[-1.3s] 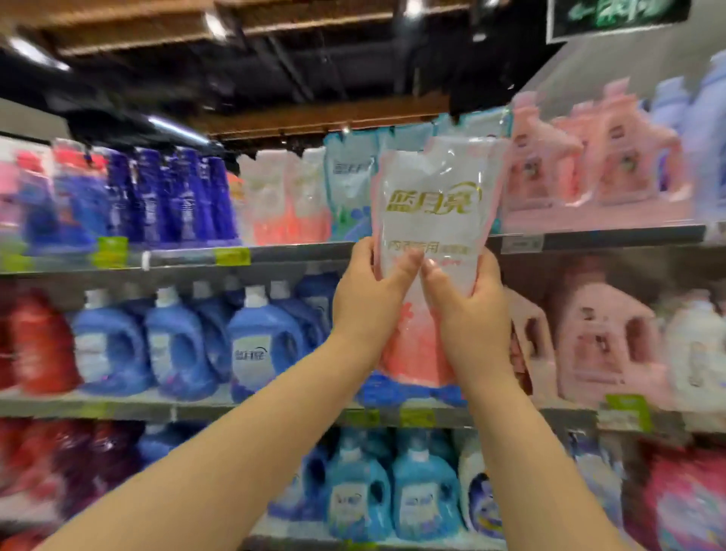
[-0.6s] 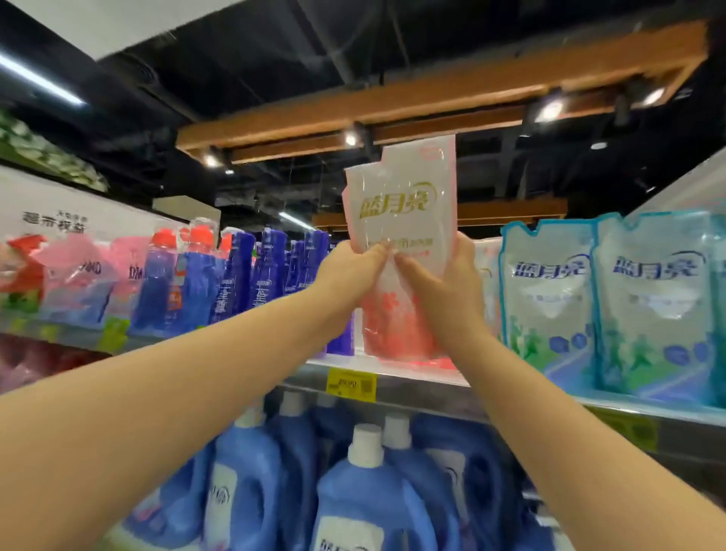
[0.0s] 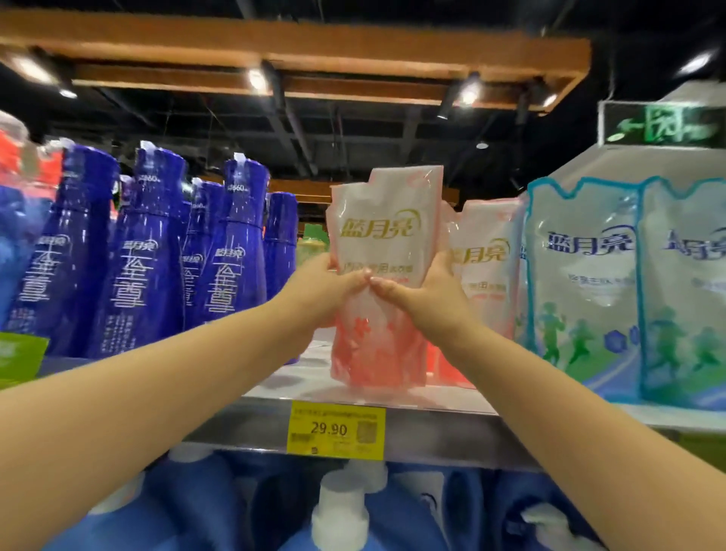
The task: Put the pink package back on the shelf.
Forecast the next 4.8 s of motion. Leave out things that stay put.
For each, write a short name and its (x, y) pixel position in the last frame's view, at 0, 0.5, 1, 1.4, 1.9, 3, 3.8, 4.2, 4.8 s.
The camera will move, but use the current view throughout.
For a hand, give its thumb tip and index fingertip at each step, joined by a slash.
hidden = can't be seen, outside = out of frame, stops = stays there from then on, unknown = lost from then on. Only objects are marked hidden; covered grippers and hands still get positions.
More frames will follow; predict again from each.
left hand: (369, 270)/(363, 263) (384, 280)/(359, 252) (380, 278)/(357, 256) (378, 277)/(356, 258) (372, 260)/(340, 240) unknown
right hand: (366, 276)/(408, 256) (383, 289)/(424, 260) (374, 290)/(417, 264) (379, 292)/(412, 268) (432, 289)/(472, 265) unknown

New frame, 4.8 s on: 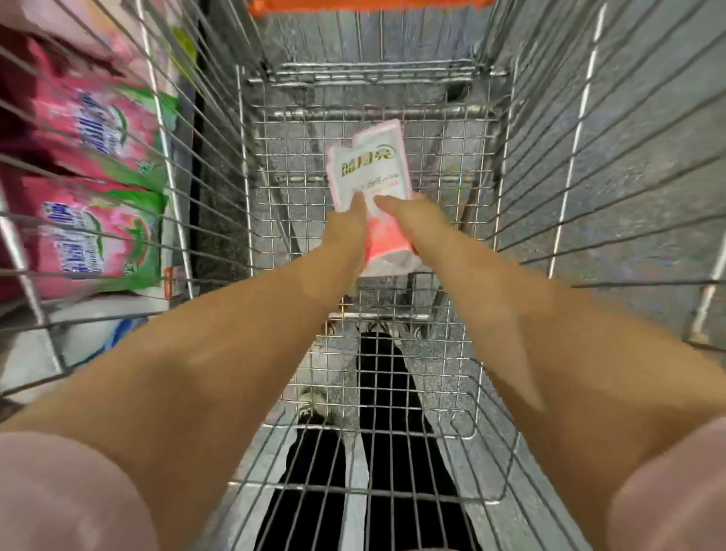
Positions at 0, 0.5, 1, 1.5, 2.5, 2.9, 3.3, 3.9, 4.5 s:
pink and white detergent refill pouch: (374, 195) (333, 175) hidden hidden hidden hidden hidden hidden hidden
left hand: (356, 188)/(364, 214) (292, 173)/(291, 160) unknown
right hand: (372, 203)/(376, 204) (302, 216)/(323, 184) unknown

